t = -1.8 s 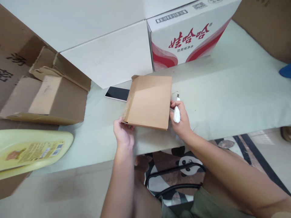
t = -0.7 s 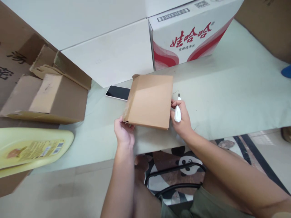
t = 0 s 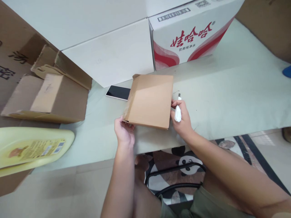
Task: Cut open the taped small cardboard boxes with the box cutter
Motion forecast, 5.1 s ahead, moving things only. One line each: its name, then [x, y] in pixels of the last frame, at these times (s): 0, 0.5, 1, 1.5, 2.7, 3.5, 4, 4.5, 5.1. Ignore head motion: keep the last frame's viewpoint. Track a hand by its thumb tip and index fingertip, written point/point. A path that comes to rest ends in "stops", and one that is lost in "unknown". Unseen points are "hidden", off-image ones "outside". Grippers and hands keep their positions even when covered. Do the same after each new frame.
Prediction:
white box cutter: [178, 111] [180, 111] [183, 110] [174, 113] [179, 114] [184, 107] [181, 107] [177, 109] [178, 109]
small brown cardboard box: [150, 101] [146, 96] [146, 93] [142, 93] [145, 93] [149, 99] [151, 99] [148, 104] [149, 107]
left hand: [120, 117]/[123, 118] [123, 113]/[123, 118] [136, 119]/[132, 114] [131, 116]/[129, 117] [127, 116]/[125, 119] [128, 123]/[132, 126] [121, 121]/[124, 119] [128, 115]/[132, 117] [133, 128]/[132, 135]
right hand: [168, 111]/[172, 107] [169, 110]/[174, 108] [173, 107]/[176, 106] [163, 114]/[167, 110] [167, 113]/[171, 111] [169, 108]/[178, 101] [167, 109]/[175, 102] [165, 113]/[171, 106] [166, 112]/[172, 106]

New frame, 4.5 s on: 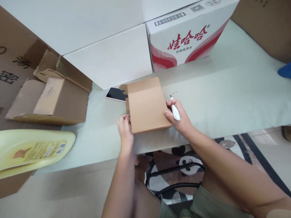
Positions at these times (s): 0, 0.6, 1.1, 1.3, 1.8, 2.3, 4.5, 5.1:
white box cutter: [175, 110] [176, 110] [175, 111] [177, 111] [177, 113] [176, 113] [194, 118] [181, 126]
small brown cardboard box: [147, 105] [147, 108] [146, 108] [147, 109] [147, 111] [148, 110] [133, 119] [125, 111]
left hand: [127, 117]/[131, 118] [132, 129]/[131, 136] [128, 131]/[126, 120] [127, 133]/[122, 121] [130, 146]/[125, 129] [139, 144]/[141, 127] [113, 130]/[123, 120] [107, 128]/[114, 119]
right hand: [163, 114]/[169, 107] [164, 112]/[170, 107] [165, 114]/[170, 108] [165, 114]/[170, 109] [164, 114]/[170, 109] [164, 115]/[170, 111] [182, 111]/[174, 112] [166, 120]/[160, 127]

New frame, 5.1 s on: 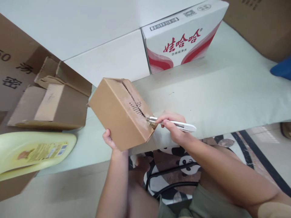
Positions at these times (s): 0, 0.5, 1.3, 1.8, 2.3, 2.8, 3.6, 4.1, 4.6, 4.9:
white box cutter: [175, 125] [177, 127] [175, 117] [172, 117] [170, 119] [174, 129] [191, 118] [212, 112] [213, 113] [221, 109]
small brown cardboard box: [123, 113] [121, 114] [124, 108] [133, 112] [138, 113] [141, 113] [150, 109] [161, 110] [159, 120] [153, 121]
left hand: [106, 129]/[113, 120] [106, 130]/[113, 121] [104, 128]/[117, 119] [113, 125]/[119, 120] [115, 122]/[116, 123] [112, 136]/[115, 120] [128, 123]/[126, 117] [140, 116]/[134, 108] [135, 116]/[129, 115] [131, 117]/[125, 115]
right hand: [162, 120]/[155, 126] [163, 122]/[157, 132] [162, 119]/[162, 113] [163, 116]/[163, 111] [160, 119]/[162, 113] [155, 132]/[154, 114] [178, 115]/[185, 112] [196, 105]/[202, 105] [195, 109]/[201, 108] [202, 101]/[201, 102]

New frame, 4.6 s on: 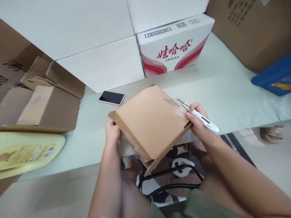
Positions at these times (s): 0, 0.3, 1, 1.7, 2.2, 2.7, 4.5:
white box cutter: [200, 118] [207, 114] [186, 125] [192, 121] [191, 117] [182, 117] [236, 51]
small brown cardboard box: [151, 123] [145, 124] [158, 146] [167, 149] [152, 148] [145, 127] hidden
right hand: [184, 113]/[190, 113] [190, 106]/[190, 107] [172, 124]/[169, 114] [175, 116]/[174, 114] [172, 114]/[175, 114] [168, 120]/[174, 114] [211, 53]/[217, 53]

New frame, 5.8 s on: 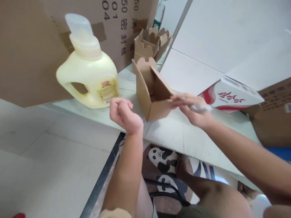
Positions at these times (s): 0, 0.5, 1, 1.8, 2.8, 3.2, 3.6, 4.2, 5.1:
white box cutter: [196, 108] [259, 181] [247, 156] [226, 147] [274, 161] [257, 163] [271, 172] [273, 156] [230, 143]
small brown cardboard box: [154, 91] [198, 128] [210, 129] [205, 116] [211, 127] [211, 126] [213, 127] [213, 128] [206, 120]
left hand: [123, 100]/[128, 110] [175, 97]/[179, 103] [198, 106]/[189, 109] unknown
right hand: [177, 106]/[173, 112] [225, 158]/[217, 153] [225, 141]/[236, 134] [218, 145]/[204, 135] [265, 151]/[249, 150] [231, 146]/[231, 148] [238, 154]/[241, 158] [263, 148]/[256, 148] [227, 142]/[220, 134]

